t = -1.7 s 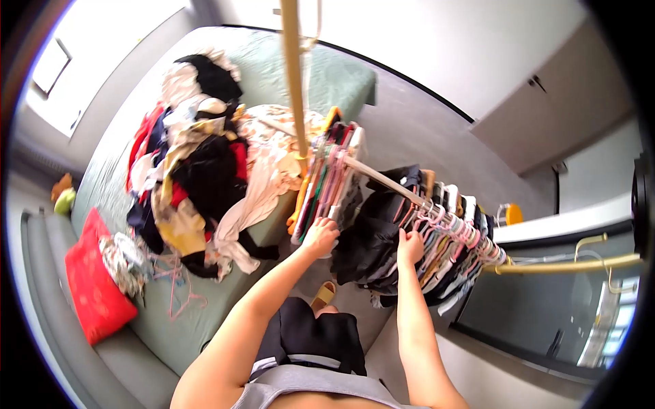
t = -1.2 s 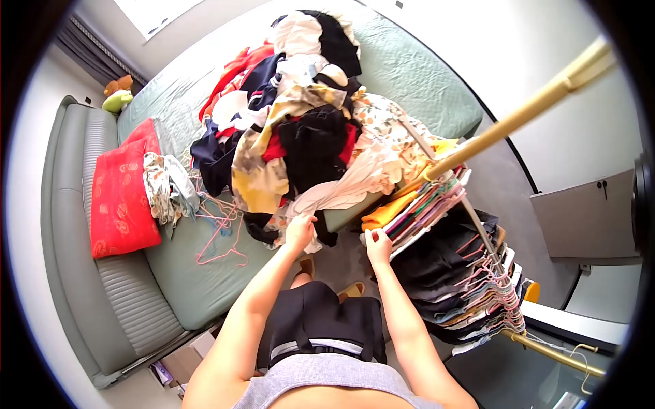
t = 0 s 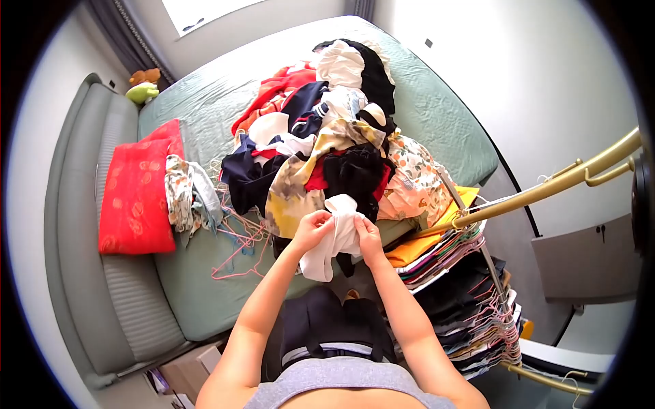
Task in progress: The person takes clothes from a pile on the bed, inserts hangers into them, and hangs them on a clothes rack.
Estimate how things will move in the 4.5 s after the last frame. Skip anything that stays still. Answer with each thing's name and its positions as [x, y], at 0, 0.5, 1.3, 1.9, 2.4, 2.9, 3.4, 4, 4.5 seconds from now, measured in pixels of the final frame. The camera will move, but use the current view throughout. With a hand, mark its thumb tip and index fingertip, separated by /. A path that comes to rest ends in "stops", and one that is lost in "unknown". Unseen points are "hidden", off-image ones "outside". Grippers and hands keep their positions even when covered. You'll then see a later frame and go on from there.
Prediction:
white shirt: [333, 238] [337, 261] [252, 290] [246, 289] [217, 287] [186, 285] [186, 303] [177, 298] [173, 317]
pink hanger: [242, 261] [242, 261] [242, 261] [242, 261] [243, 259] [237, 230] [191, 264] [205, 280] [202, 264]
left hand: [333, 222]/[333, 218] [317, 247]/[312, 241] [197, 306]/[201, 305] [202, 315]/[197, 305] [191, 311]/[188, 304] [164, 310]/[158, 303] [158, 285]/[151, 274] [192, 299]/[185, 287] [158, 293]/[155, 289]
right hand: [358, 216]/[353, 223] [371, 222]/[354, 222] [280, 264]/[273, 263] [250, 270]/[252, 269] [256, 266]/[257, 265] [219, 226]/[223, 224] [207, 284]/[205, 277] [196, 291]/[197, 288] [205, 276]/[208, 274]

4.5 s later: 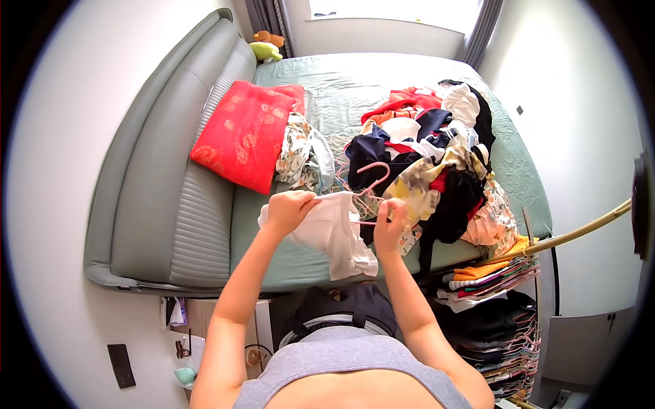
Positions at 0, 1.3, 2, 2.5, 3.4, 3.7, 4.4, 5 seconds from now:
white shirt: [327, 230] [314, 239] [380, 263] [454, 307] [485, 349] [496, 340] [503, 309] [508, 308]
pink hanger: [366, 197] [344, 212] [414, 247] [494, 303] [493, 360] [505, 351] [516, 312] [523, 314]
left hand: [319, 202]/[314, 198] [281, 216]/[276, 212] [370, 245]/[371, 239] [452, 276]/[464, 245] [482, 312]/[489, 311] [495, 306]/[500, 306] [493, 286]/[492, 285] [502, 295]/[507, 300]
right hand: [380, 205]/[384, 204] [376, 243]/[374, 237] [421, 255]/[424, 254] [499, 320]/[493, 319] [489, 368]/[483, 366] [502, 358]/[496, 355] [514, 314]/[510, 312] [524, 311]/[517, 311]

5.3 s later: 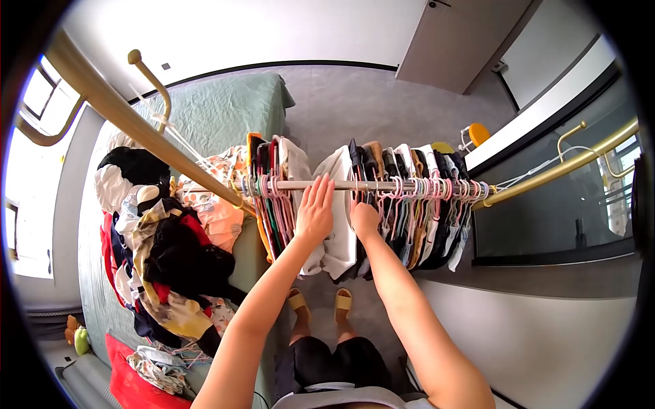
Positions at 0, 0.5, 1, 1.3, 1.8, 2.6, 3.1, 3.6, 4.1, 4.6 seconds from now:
white shirt: [339, 217] [355, 212] [334, 221] stops
pink hanger: [356, 194] [387, 196] hidden hidden hidden hidden hidden hidden hidden hidden
black long-sleeved top: [189, 261] [189, 261] [189, 261] [189, 261] [182, 260] [180, 332] [203, 379] [221, 385] stops
left hand: [326, 205]/[331, 182] [328, 200]/[327, 175] [261, 298]/[252, 286] [183, 303]/[177, 300] [146, 276]/[149, 275] [169, 359]/[166, 357] outside outside outside outside/[199, 408]
right hand: [352, 201]/[358, 213] [380, 210]/[378, 214] [299, 267]/[295, 253] [238, 288]/[232, 284] [206, 296]/[204, 294] [134, 334]/[136, 335] [195, 377]/[198, 376] [183, 376]/[188, 376] [197, 354]/[200, 350] [187, 364]/[191, 364]

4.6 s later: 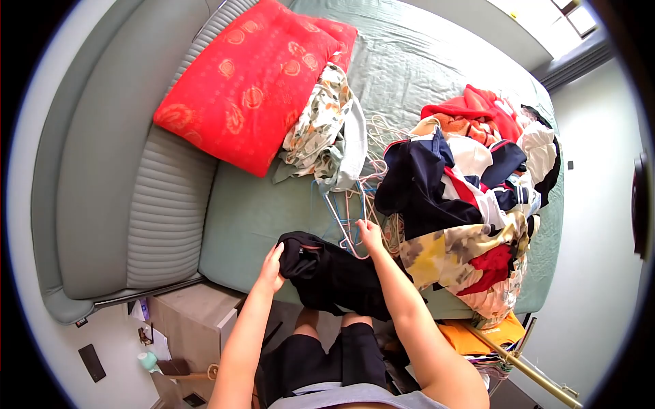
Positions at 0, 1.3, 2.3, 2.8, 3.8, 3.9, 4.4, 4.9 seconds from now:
black long-sleeved top: [333, 276] [333, 326] outside outside outside outside outside outside
pale pink hanger: [349, 220] [399, 343] [460, 404] outside outside outside outside outside
left hand: [282, 243]/[290, 240] [391, 332]/[391, 323] [449, 401]/[446, 398] outside [462, 408]/[460, 404] [469, 406]/[467, 401] [461, 391]/[466, 380] [431, 400]/[441, 393]
right hand: [359, 220]/[355, 225] [398, 322]/[391, 322] [466, 403]/[465, 399] [422, 405]/[435, 396] outside outside outside outside

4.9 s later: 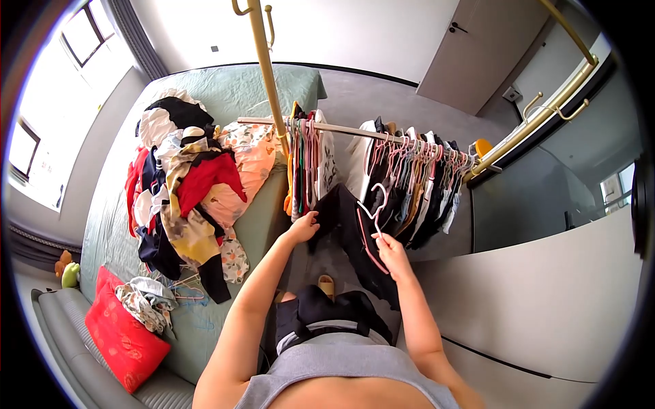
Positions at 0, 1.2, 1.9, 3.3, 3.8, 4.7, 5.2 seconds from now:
black long-sleeved top: [353, 237] [329, 185] [361, 179] [362, 160] stops
pale pink hanger: [372, 216] [341, 140] [384, 155] hidden hidden hidden hidden
dark red top: [210, 179] [210, 179] [210, 179] [209, 181] [208, 225] [213, 229] [193, 276]
left hand: [318, 227]/[316, 213] [313, 162]/[318, 157] [359, 147]/[360, 131] [187, 203]/[185, 202] [153, 219]/[158, 213] [158, 275]/[165, 271] [142, 297]/[141, 289]
right hand: [377, 238]/[371, 236] [336, 152]/[333, 152] [378, 164]/[375, 176] [231, 217]/[235, 222] [183, 201]/[179, 202] [216, 165]/[212, 171] [169, 232]/[164, 220]

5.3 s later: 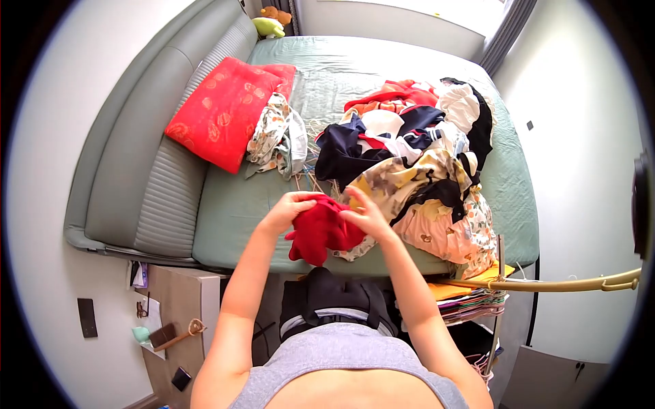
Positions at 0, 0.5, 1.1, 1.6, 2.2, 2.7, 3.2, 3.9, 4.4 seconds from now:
dark red top: [323, 228] [277, 191] [268, 170] [282, 192] [256, 210] [280, 198] [303, 202] [263, 190] [276, 186]
left hand: [316, 201]/[324, 196] [259, 171]/[264, 169] [257, 143]/[267, 144] [290, 196]/[292, 190] [272, 184]/[277, 186] [284, 208]/[281, 187] [297, 195]/[299, 196] [274, 185]/[279, 190] [283, 178]/[289, 185]
right hand: [343, 214]/[348, 188] [330, 179]/[326, 174] [304, 189]/[305, 178] [316, 160]/[310, 153] [299, 190]/[295, 194] [314, 173]/[301, 177] [340, 173]/[328, 176] [293, 178]/[290, 183] [291, 186]/[291, 193]

